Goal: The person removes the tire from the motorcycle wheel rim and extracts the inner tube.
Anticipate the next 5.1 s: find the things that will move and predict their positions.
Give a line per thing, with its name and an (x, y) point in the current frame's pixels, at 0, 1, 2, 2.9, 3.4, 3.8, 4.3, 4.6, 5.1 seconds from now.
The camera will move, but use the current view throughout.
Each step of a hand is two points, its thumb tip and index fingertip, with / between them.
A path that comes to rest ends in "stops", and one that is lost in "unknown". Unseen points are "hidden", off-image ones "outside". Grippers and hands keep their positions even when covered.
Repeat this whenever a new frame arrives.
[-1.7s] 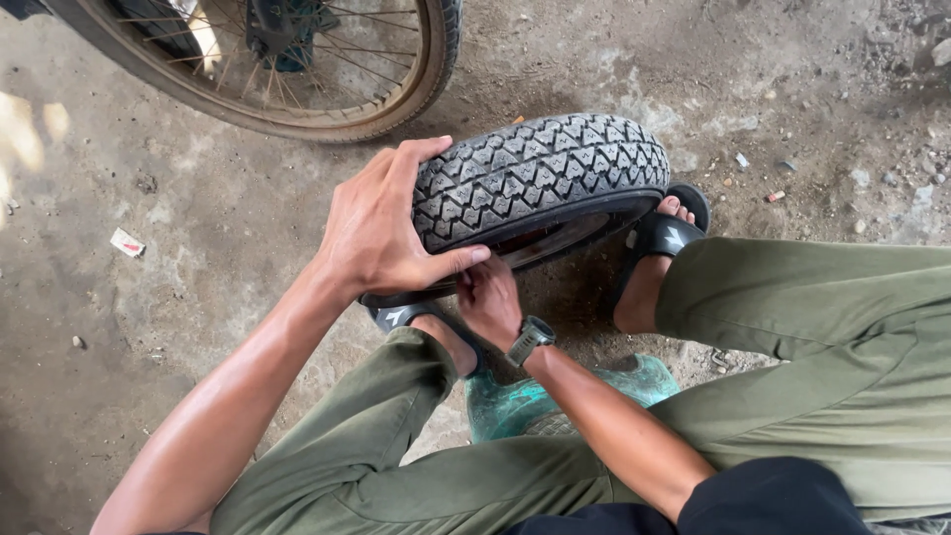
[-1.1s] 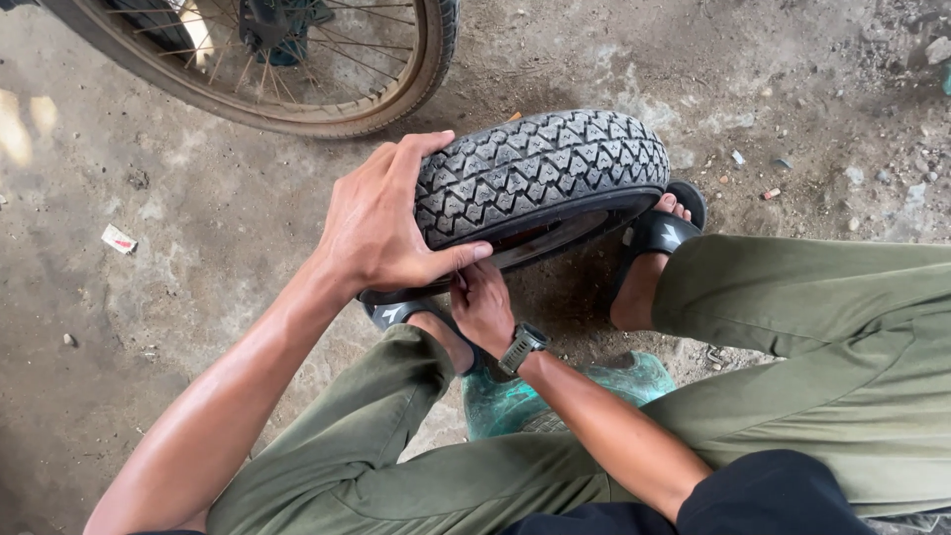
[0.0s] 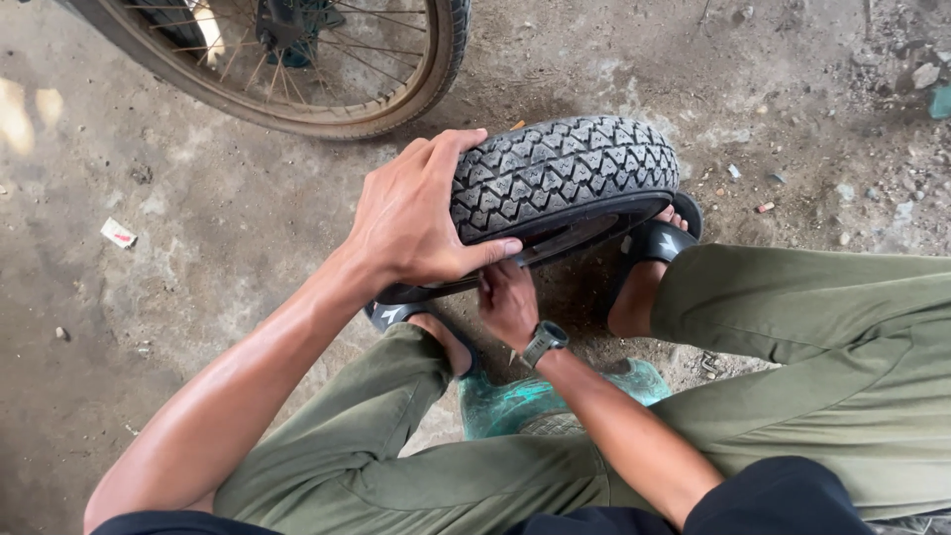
small wheel with black treaded tire: (538, 202) (512, 209) (467, 151) (478, 142) (488, 147) stops
small metal wrench: (486, 281) (548, 254) (529, 221) hidden hidden hidden hidden hidden hidden
left hand: (507, 249)/(477, 136) (524, 272)/(523, 154) (494, 184)/(452, 76) (563, 164)/(510, 63) (580, 168)/(531, 61) (578, 162)/(524, 58) (587, 163)/(536, 61) stops
right hand: (485, 277)/(481, 275) (532, 277)/(534, 272) (523, 224)/(526, 201) (511, 212)/(517, 215) (508, 220)/(508, 218) (508, 211)/(502, 210) (539, 203)/(537, 208) (538, 207)/(537, 212) (528, 208)/(530, 212)

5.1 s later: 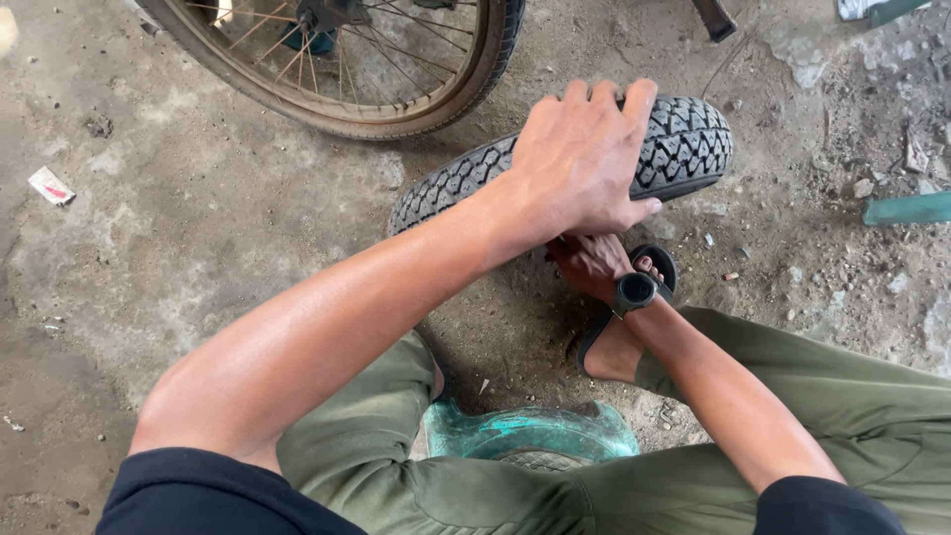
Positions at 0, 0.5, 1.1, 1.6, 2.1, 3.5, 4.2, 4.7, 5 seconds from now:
small wheel with black treaded tire: (557, 175) (566, 165) (569, 168) (579, 159) (592, 163) (598, 163) stops
left hand: (662, 208)/(635, 107) (664, 198)/(647, 85) (669, 199)/(646, 103) (625, 212)/(647, 71) (657, 206)/(677, 75) (659, 211)/(681, 77) (658, 211)/(679, 81) stops
right hand: (553, 241)/(552, 245) (549, 234)/(545, 249) (556, 241)/(552, 240) (536, 231)/(532, 220) (545, 256)/(532, 243) (560, 246)/(550, 235) (554, 248)/(546, 239) (563, 242)/(556, 233) (563, 244)/(558, 235)

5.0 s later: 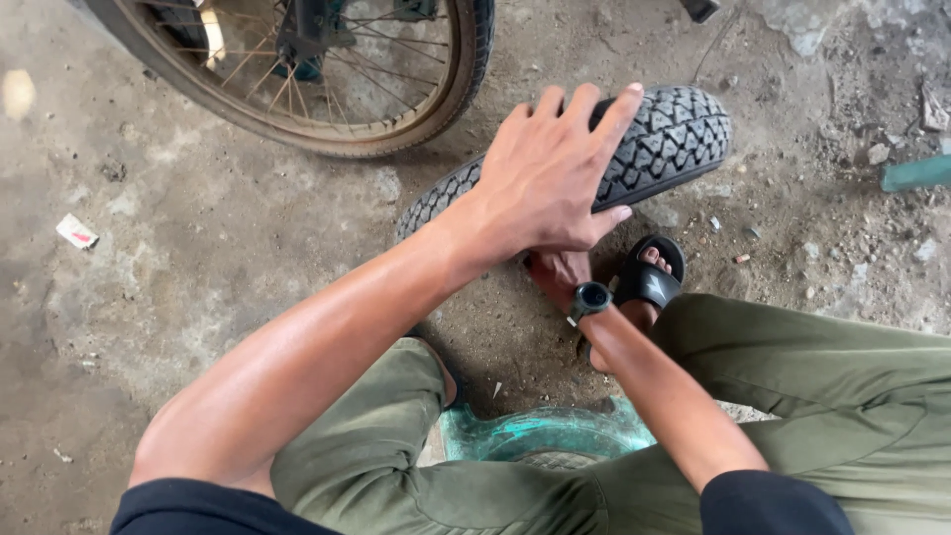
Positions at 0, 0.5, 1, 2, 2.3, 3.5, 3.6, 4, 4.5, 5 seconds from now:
small wheel with black treaded tire: (563, 172) (568, 169) (561, 172) (563, 172) (565, 178) (566, 176) (563, 176) (566, 174) (569, 176) (584, 172)
left hand: (629, 213)/(631, 83) (628, 209)/(632, 78) (625, 213)/(630, 82) (624, 212)/(628, 81) (629, 223)/(634, 91) (629, 218)/(632, 87) (627, 217)/(633, 85) (626, 214)/(629, 85) (613, 224)/(614, 92) (559, 227)/(558, 102)
right hand: (558, 243)/(552, 234) (549, 249)/(546, 240) (554, 249)/(552, 239) (548, 262)/(550, 251) (551, 261)/(553, 250) (527, 269)/(532, 248) (509, 276)/(512, 255) (537, 253)/(532, 233) (533, 260)/(520, 241) (507, 248)/(499, 260)

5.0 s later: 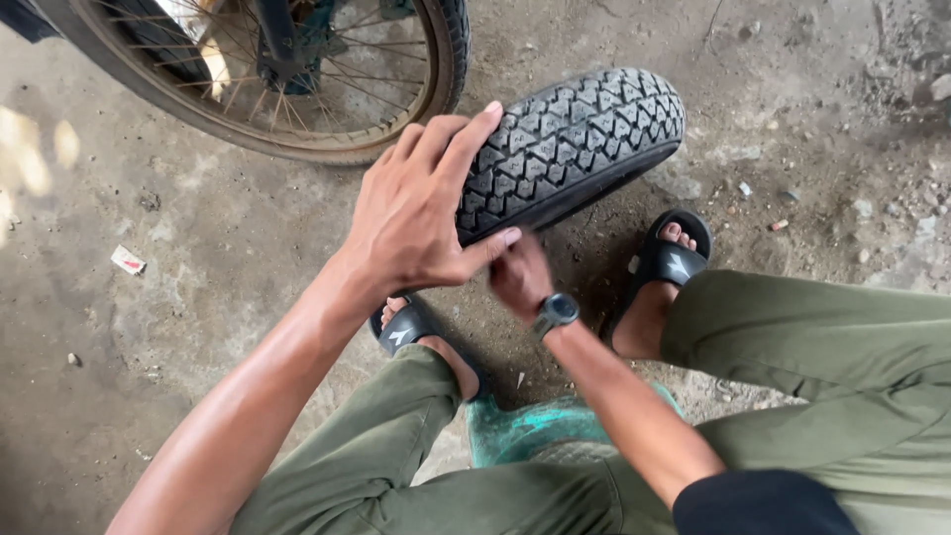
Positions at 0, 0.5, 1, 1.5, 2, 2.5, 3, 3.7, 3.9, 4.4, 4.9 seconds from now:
small wheel with black treaded tire: (529, 175) (534, 183) (537, 182) (522, 165) (536, 157) (538, 150) (542, 153) (511, 202) (506, 177) (524, 184) (541, 179)
left hand: (513, 235)/(490, 107) (522, 242)/(502, 113) (521, 239)/(502, 113) (594, 200)/(568, 63) (628, 186)/(614, 48) (632, 178)/(617, 40) (642, 180)/(626, 40) (571, 244)/(580, 115) (581, 192)/(531, 90) (593, 209)/(603, 73) (576, 216)/(590, 83)
right hand: (497, 247)/(489, 259) (493, 271)/(486, 270) (502, 255)/(496, 265) (530, 212)/(536, 179) (561, 208)/(569, 171) (553, 180)/(562, 143) (554, 174)/(563, 141) (536, 262)/(541, 277) (551, 247)/(537, 225) (520, 260)/(521, 267) (523, 252)/(524, 272)

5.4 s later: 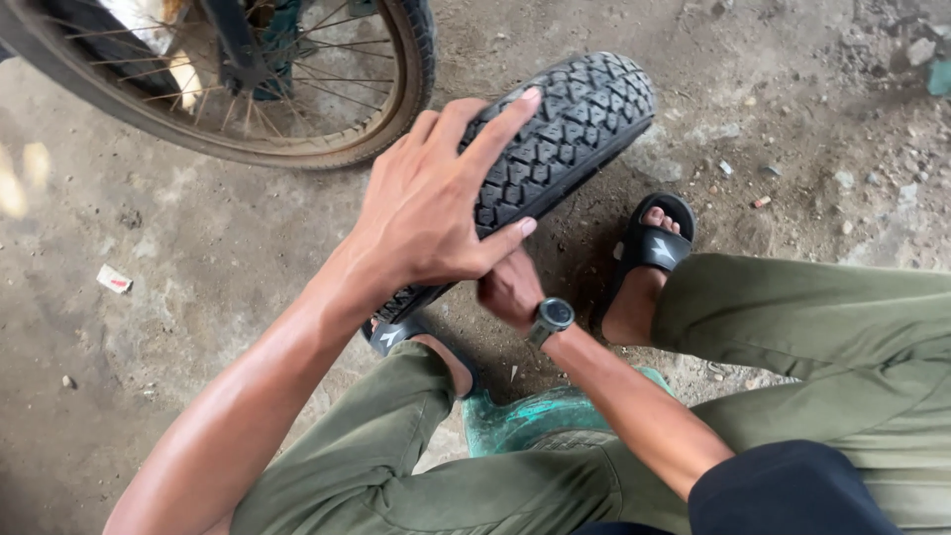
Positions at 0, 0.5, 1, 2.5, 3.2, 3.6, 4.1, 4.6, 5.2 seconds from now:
small wheel with black treaded tire: (514, 178) (517, 176) (513, 178) (515, 178) (507, 177) (506, 177) (503, 180) (492, 183) (490, 183)
left hand: (526, 228)/(529, 96) (517, 232)/(522, 103) (505, 244)/(508, 119) (482, 253)/(490, 134) (475, 252)/(481, 134) (472, 253)/(476, 134) (468, 253)/(470, 140) (458, 258)/(458, 143) (456, 261)/(456, 144)
right hand: (488, 258)/(480, 273) (485, 266)/(488, 291) (494, 272)/(488, 269) (484, 268)/(465, 252) (464, 269)/(456, 266) (466, 264)/(453, 254) (467, 271)/(463, 268) (464, 267)/(458, 260) (460, 267)/(450, 257)

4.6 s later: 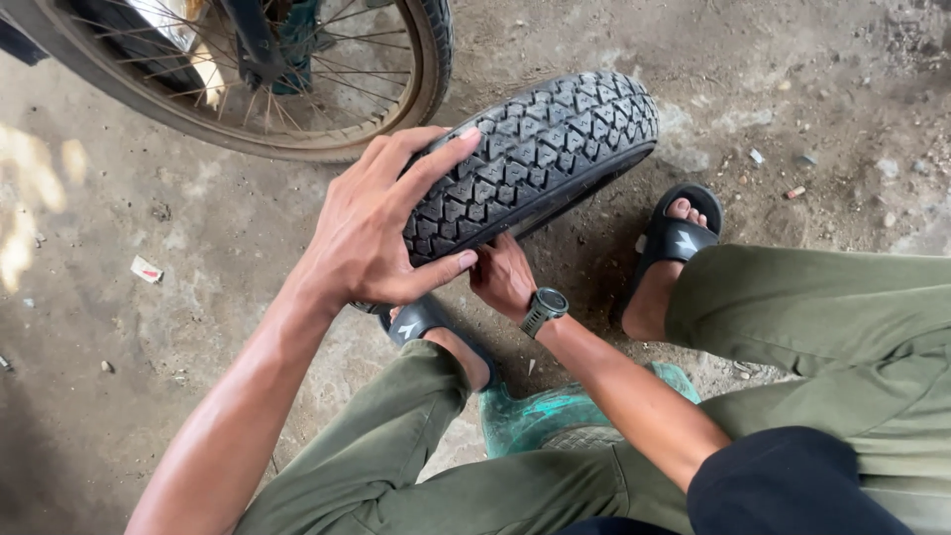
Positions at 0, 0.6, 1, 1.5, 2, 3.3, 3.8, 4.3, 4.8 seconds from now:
small wheel with black treaded tire: (505, 178) (503, 179) (506, 180) (500, 186) (494, 184) stops

